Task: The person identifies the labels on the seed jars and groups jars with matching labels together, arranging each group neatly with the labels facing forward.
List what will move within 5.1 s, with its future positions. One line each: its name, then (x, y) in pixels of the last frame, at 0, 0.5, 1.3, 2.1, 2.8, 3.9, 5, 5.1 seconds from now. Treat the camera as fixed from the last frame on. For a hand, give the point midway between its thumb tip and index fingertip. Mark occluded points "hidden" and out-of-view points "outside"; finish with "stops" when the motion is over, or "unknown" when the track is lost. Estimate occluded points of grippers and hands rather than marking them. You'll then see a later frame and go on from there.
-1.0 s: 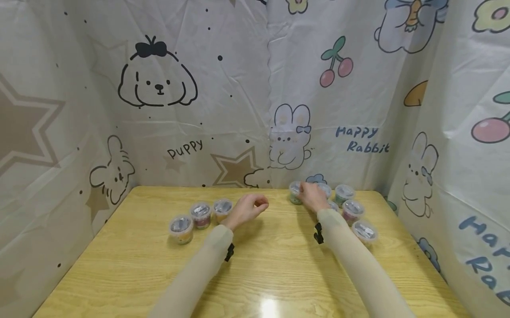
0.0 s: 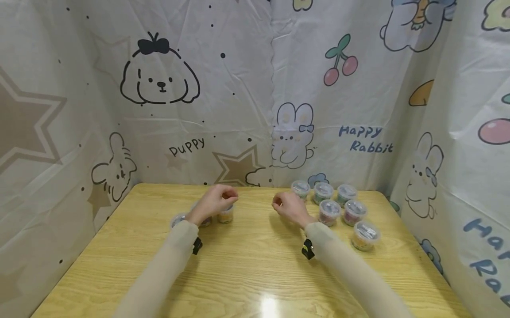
orange seed jar with clear lid: (226, 213) (226, 213) (225, 211) (229, 208) (244, 204) (256, 202) (263, 203) (265, 203)
left hand: (239, 197) (231, 199) (224, 206) (226, 209) (243, 198) (252, 192) (262, 196) (262, 195)
right hand: (272, 203) (255, 212) (232, 208) (235, 209) (254, 201) (262, 194) (269, 196) (270, 197)

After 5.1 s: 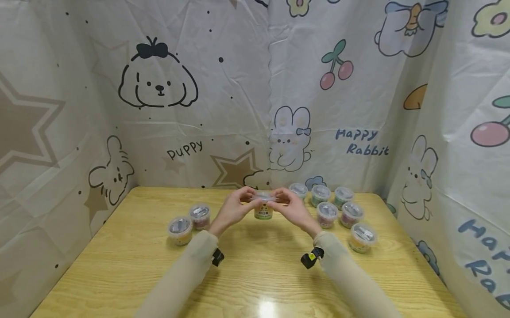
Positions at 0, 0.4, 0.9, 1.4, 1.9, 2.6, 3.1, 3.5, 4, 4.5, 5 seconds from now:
orange seed jar with clear lid: (263, 205) (265, 208) (272, 210) (283, 215) (299, 220) (322, 229) (332, 231) (334, 233) stops
left hand: (260, 198) (261, 199) (268, 203) (280, 211) (296, 219) (316, 231) (325, 231) (328, 233) (328, 231) (314, 223) (291, 213)
right hand: (268, 199) (270, 201) (277, 205) (290, 214) (306, 221) (327, 233) (337, 235) (340, 238) (334, 234) (321, 219) (293, 217)

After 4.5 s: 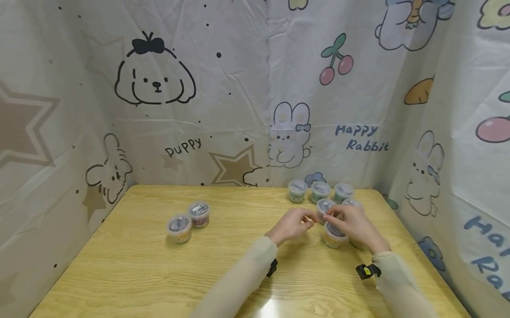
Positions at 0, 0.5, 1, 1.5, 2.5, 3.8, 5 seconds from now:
orange seed jar with clear lid: (179, 229) (179, 229) (179, 229) (179, 229) (179, 229) (182, 231) (210, 217)
left hand: (313, 221) (290, 211) (269, 210) (239, 210) (181, 211) (177, 235) (208, 218)
right hand: (321, 217) (293, 215) (274, 215) (255, 222) (205, 220) (192, 231) (216, 216)

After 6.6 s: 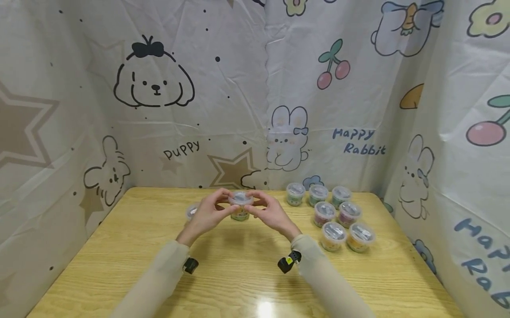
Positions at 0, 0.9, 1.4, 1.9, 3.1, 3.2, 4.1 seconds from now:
orange seed jar with clear lid: (240, 207) (248, 209) (257, 209) (266, 211) (289, 222) (292, 224) (306, 234)
left hand: (237, 201) (245, 206) (253, 205) (261, 212) (284, 222) (287, 224) (298, 234)
right hand: (245, 200) (253, 205) (262, 207) (268, 212) (295, 223) (298, 226) (312, 235)

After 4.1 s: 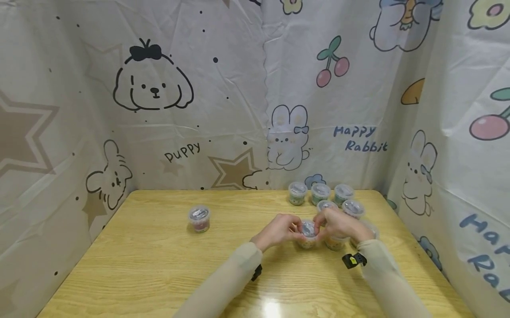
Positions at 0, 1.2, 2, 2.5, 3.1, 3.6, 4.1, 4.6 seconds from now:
purple seed jar with clear lid: (199, 218) (199, 218) (199, 218) (199, 218) (199, 218) (198, 220) (200, 219) (207, 211)
left hand: (301, 234) (272, 217) (232, 211) (212, 207) (196, 211) (197, 218) (198, 222) (205, 214)
right hand: (315, 234) (283, 215) (245, 218) (232, 217) (214, 216) (208, 215) (208, 217) (214, 208)

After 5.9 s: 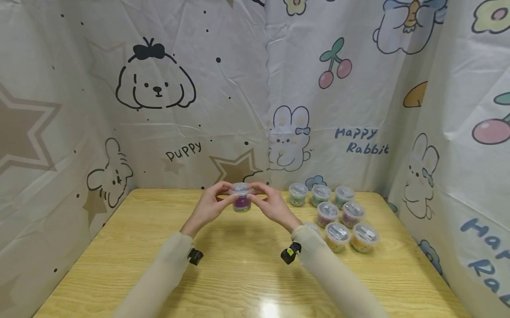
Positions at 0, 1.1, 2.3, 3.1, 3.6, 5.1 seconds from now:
purple seed jar with clear lid: (241, 198) (245, 205) (245, 204) (246, 207) (248, 205) (279, 207)
left hand: (237, 191) (242, 199) (245, 196) (247, 198) (244, 196) (273, 207)
right hand: (247, 191) (251, 199) (250, 197) (250, 198) (252, 197) (284, 208)

